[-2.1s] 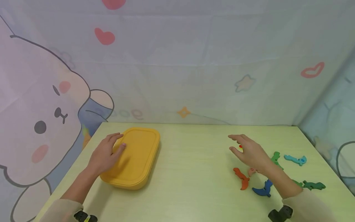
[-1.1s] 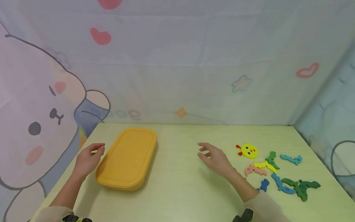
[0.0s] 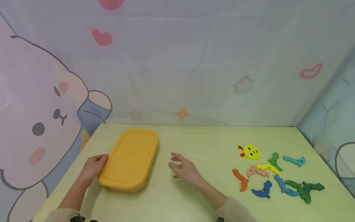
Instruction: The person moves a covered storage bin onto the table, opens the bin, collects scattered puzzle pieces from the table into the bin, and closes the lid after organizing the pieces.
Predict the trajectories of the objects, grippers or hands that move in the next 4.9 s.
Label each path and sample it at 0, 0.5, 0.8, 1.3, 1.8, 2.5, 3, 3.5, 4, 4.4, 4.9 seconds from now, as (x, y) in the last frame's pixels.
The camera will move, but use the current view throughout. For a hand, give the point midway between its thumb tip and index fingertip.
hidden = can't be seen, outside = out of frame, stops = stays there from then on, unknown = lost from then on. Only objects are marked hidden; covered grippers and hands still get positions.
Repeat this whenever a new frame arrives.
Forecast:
yellow plastic storage bin: (131, 165) (133, 165) (137, 165) (144, 166) (151, 165) (163, 165) (174, 165) (184, 165) (192, 165) (198, 166) (198, 166)
yellow plastic bin lid: (131, 158) (133, 158) (137, 158) (144, 159) (151, 159) (163, 159) (174, 159) (184, 159) (192, 159) (198, 160) (198, 160)
left hand: (111, 152) (114, 154) (118, 155) (125, 156) (132, 157) (144, 157) (155, 157) (164, 156) (171, 156) (176, 157) (177, 157)
right hand: (169, 155) (165, 156) (163, 156) (164, 156) (170, 158) (182, 158) (192, 158) (202, 159) (210, 159) (214, 159) (216, 159)

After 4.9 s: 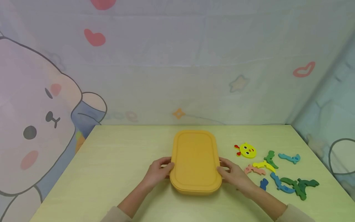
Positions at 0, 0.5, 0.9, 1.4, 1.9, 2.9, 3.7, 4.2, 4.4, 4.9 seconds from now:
left hand: (173, 157) (171, 156) (177, 161) (181, 170) (182, 177) (182, 177) (176, 164) (169, 152) stops
right hand: (213, 158) (213, 157) (211, 160) (207, 169) (204, 178) (204, 181) (204, 175) stops

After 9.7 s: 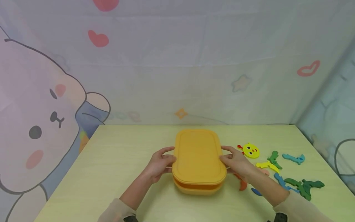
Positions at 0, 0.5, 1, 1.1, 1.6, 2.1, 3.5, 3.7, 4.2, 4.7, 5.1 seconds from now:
yellow plastic bin lid: (199, 156) (195, 153) (187, 151) (185, 150) (176, 151) (166, 151) (142, 153) (138, 154) (133, 156) (130, 161) (129, 166)
left hand: (175, 150) (171, 148) (164, 147) (162, 147) (154, 148) (145, 148) (122, 152) (119, 153) (114, 155) (111, 160) (110, 165)
right hand: (217, 149) (213, 146) (206, 144) (204, 144) (195, 143) (187, 143) (165, 146) (162, 147) (156, 150) (153, 157) (153, 162)

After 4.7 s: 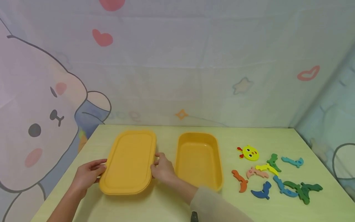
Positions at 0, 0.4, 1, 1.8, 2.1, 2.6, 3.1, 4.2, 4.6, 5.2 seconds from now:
yellow plastic bin lid: (130, 162) (129, 166) (130, 171) (132, 173) stops
left hand: (110, 160) (109, 164) (110, 169) (112, 169) (113, 170) (112, 170) (113, 162) (144, 153) (155, 152) (169, 154)
right hand: (153, 157) (153, 162) (152, 169) (154, 170) (154, 172) (153, 168) (146, 168) (155, 168) (165, 168) (182, 167)

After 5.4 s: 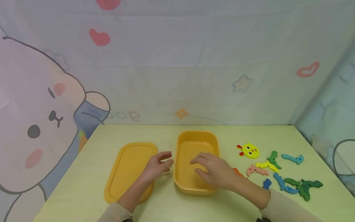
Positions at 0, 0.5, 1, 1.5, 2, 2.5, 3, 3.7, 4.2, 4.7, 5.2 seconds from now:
orange puzzle piece: (237, 172) (237, 172) (237, 172) (237, 172) (237, 172) (237, 174) (237, 173) (237, 172) (236, 165) (236, 156) (230, 150)
right hand: (191, 163) (207, 159) (220, 155) (225, 161) (227, 168) (228, 169) (228, 168) (227, 166) (226, 162) (226, 153) (220, 148)

